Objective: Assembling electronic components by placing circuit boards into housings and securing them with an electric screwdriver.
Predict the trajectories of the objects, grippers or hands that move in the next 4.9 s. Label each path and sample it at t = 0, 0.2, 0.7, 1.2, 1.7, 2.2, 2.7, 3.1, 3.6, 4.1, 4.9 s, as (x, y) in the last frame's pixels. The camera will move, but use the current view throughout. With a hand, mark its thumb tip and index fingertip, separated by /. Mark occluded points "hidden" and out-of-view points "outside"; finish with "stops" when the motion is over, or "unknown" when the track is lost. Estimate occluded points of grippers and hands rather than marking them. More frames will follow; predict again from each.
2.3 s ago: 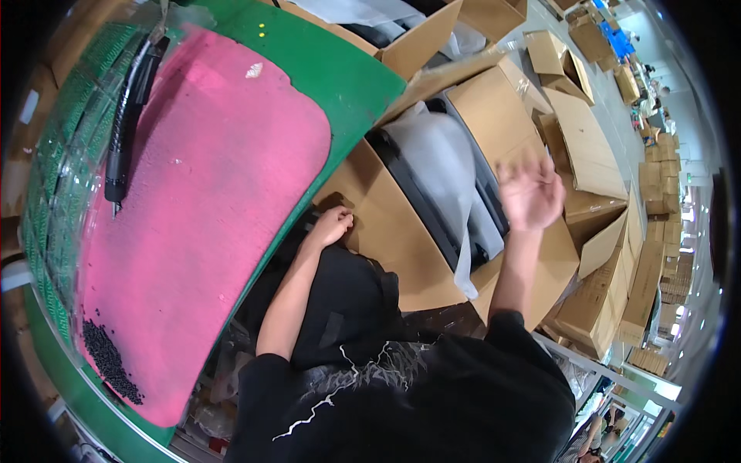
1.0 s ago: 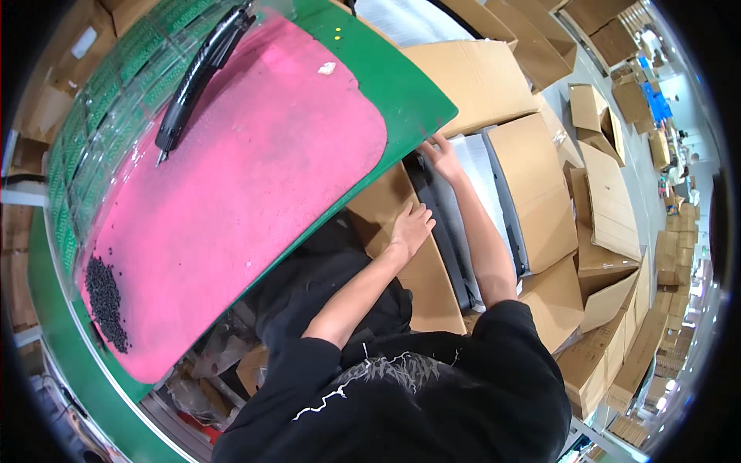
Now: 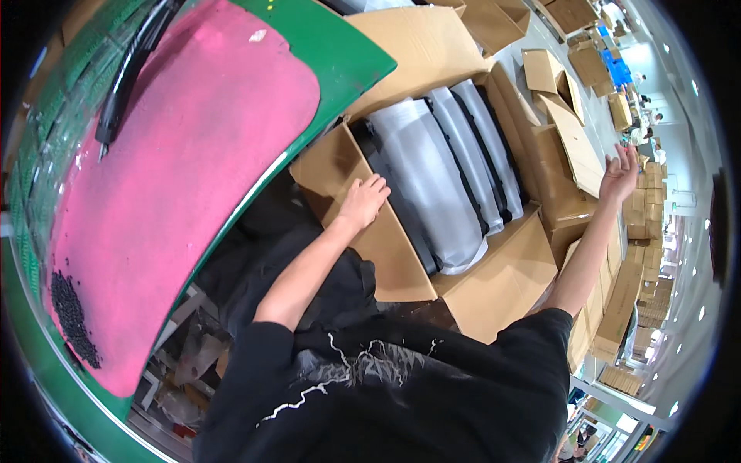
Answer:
black plastic housing: (403, 214) (403, 214) (383, 197) (407, 208) (525, 215) (91, 302) (134, 223) (129, 228) (111, 248) stops
green circuit board: hidden hidden hidden hidden hidden hidden (112, 53) (84, 62) (57, 230) (127, 272) (120, 230)
large cardboard box with flaps: (434, 185) (415, 190) (394, 194) (292, 237) stops
left hand: (375, 210)/(381, 201) (373, 211)/(382, 195) (376, 203)/(384, 190) (358, 202)/(362, 197) (405, 295)/(424, 229) (126, 335)/(106, 291) (107, 203)/(96, 204) (94, 225)/(82, 231) (60, 258)/(69, 219) (140, 312)/(105, 244) (140, 279)/(107, 236)
right hand: (629, 156)/(618, 143) (490, 155)/(480, 156) (400, 202)/(406, 185) (421, 203)/(444, 214) (650, 144)/(623, 115) (263, 194)/(220, 197) (119, 51)/(106, 45) (104, 57)/(79, 47) unknown

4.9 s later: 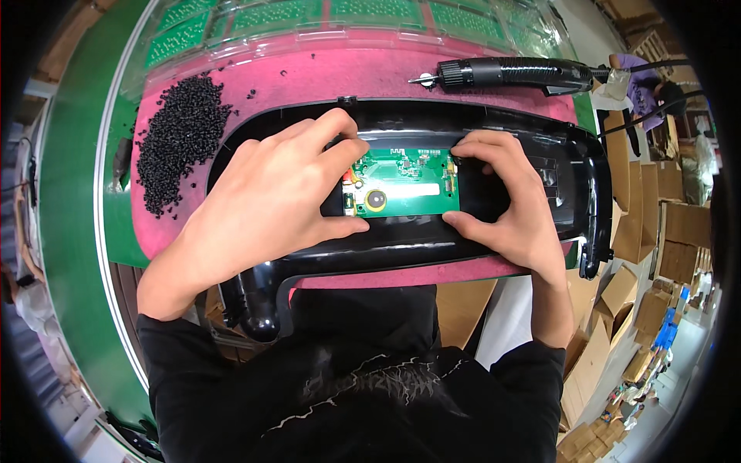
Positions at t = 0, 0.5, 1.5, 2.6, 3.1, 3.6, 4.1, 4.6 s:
black electric screwdriver: (515, 73) (515, 73) (527, 51) (580, 221) (599, 153) (553, 234) (591, 188) (564, 133)
left hand: (340, 220)/(356, 151) (338, 218)/(356, 147) (252, 87)/(256, 78) (366, 171)/(375, 150) (322, 170)/(363, 156) (379, 192)/(383, 169) (332, 152)/(377, 136) (307, 179)/(362, 169)
right hand: (458, 214)/(464, 153) (459, 212)/(462, 152) (576, 38)/(596, 35) unknown

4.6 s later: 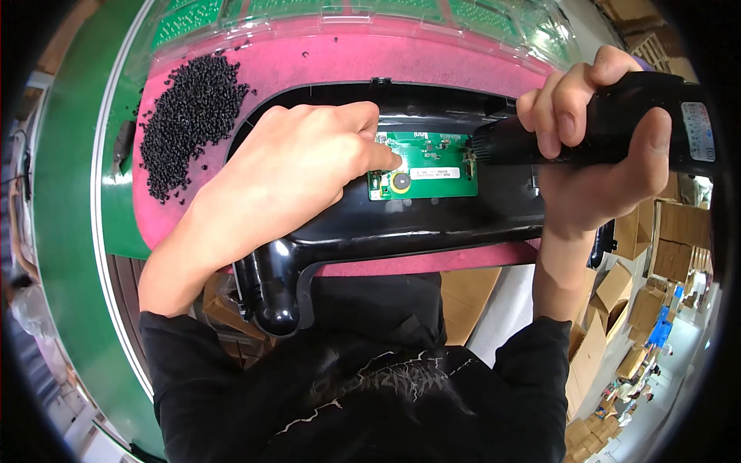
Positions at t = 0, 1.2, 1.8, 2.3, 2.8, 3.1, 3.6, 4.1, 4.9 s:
black electric screwdriver: (596, 125) (594, 149) (575, 105) (560, 97) (557, 80) (585, 156) (580, 193) (583, 204) (571, 157)
left hand: (331, 162)/(388, 154) (398, 147)/(430, 105) (363, 131)/(382, 117) (375, 98)/(354, 89) (365, 123)/(355, 111) (398, 144)/(394, 126) (406, 177)/(401, 176) (393, 186)/(388, 178) (392, 94)/(379, 90)

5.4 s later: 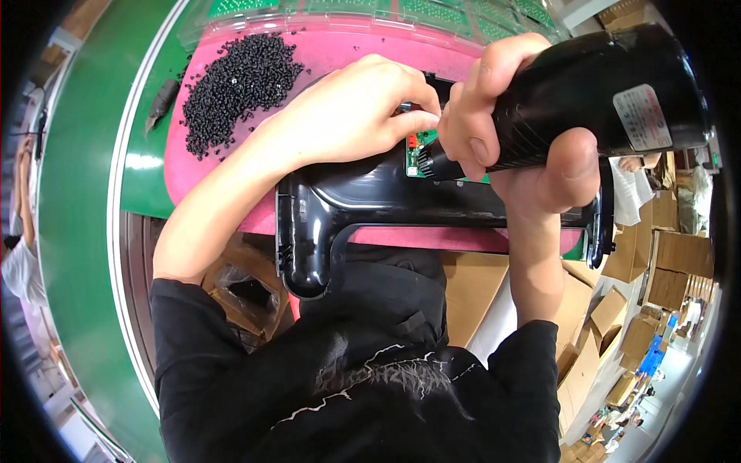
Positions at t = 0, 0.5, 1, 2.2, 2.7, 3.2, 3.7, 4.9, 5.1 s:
black electric screwdriver: (562, 110) (594, 172) (618, 161) (609, 154) (546, 96) stops
black plastic housing: (440, 179) (440, 179) (440, 179) (440, 179) (443, 166) (120, 38) (76, 142) (61, 217) (61, 217)
black plastic housing: hidden hidden hidden hidden hidden (470, 306) (471, 298) (587, 272) (622, 261)
green circuit board: (431, 154) (431, 154) (431, 154) (431, 154) (423, 160) (114, 62) hidden (62, 224) (62, 224)
left hand: (429, 125)/(427, 114) (439, 162)/(436, 146) (400, 177)/(442, 117) (424, 141)/(434, 105) (370, 105)/(351, 91) (85, 134)/(73, 122) (48, 209)/(57, 184) unknown
right hand: (600, 157)/(473, 66) (703, 277)/(672, 148) (669, 174)/(614, 117) (653, 180)/(583, 117) (640, 201)/(641, 174) (533, 309)/(546, 317) (471, 283)/(473, 289) unknown

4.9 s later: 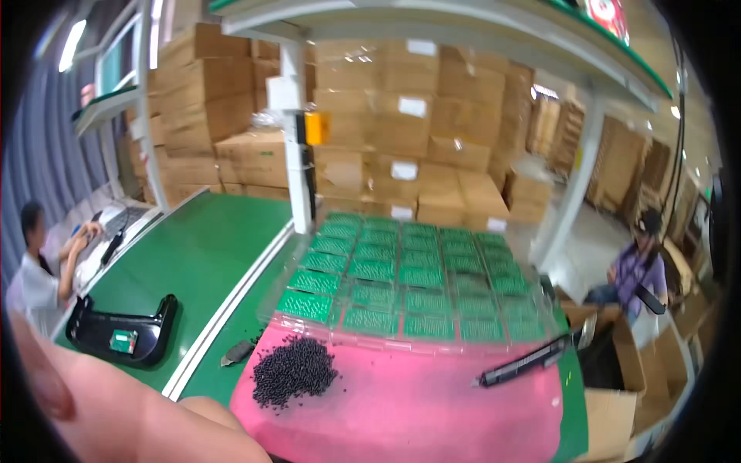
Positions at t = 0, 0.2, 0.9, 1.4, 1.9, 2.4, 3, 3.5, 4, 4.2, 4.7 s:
black plastic housing: (602, 450) (632, 421) (429, 422) (435, 417) (422, 419) stops
green circuit board: (465, 265) (465, 265) (465, 265) (413, 254) (389, 267) (375, 433) (400, 418) (404, 401) (399, 396) (398, 393) (375, 376)
left hand: (109, 354)/(61, 345) (110, 410)/(86, 399) (373, 383)/(376, 368) (381, 372)/(378, 361) (371, 338)/(351, 283) (368, 446)/(408, 433) (362, 437)/(395, 402) (364, 419)/(382, 385) (361, 414)/(378, 381) (365, 409)/(377, 375) (358, 350)/(361, 334)

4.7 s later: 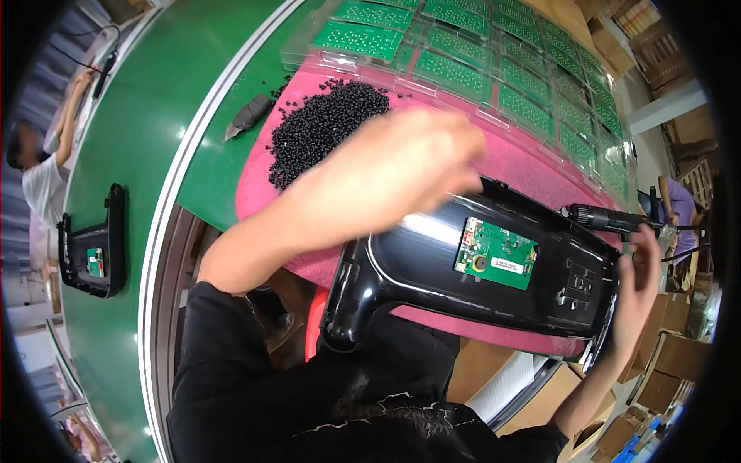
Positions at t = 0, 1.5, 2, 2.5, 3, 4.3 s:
black electric screwdriver: (610, 220) (619, 299) (608, 294) (624, 238) (611, 180) (580, 209)
left hand: (460, 183)/(468, 154) (471, 212)/(476, 207) (460, 224)/(466, 214) (413, 192)/(450, 202) (398, 178)/(435, 189) (439, 193)/(448, 165)

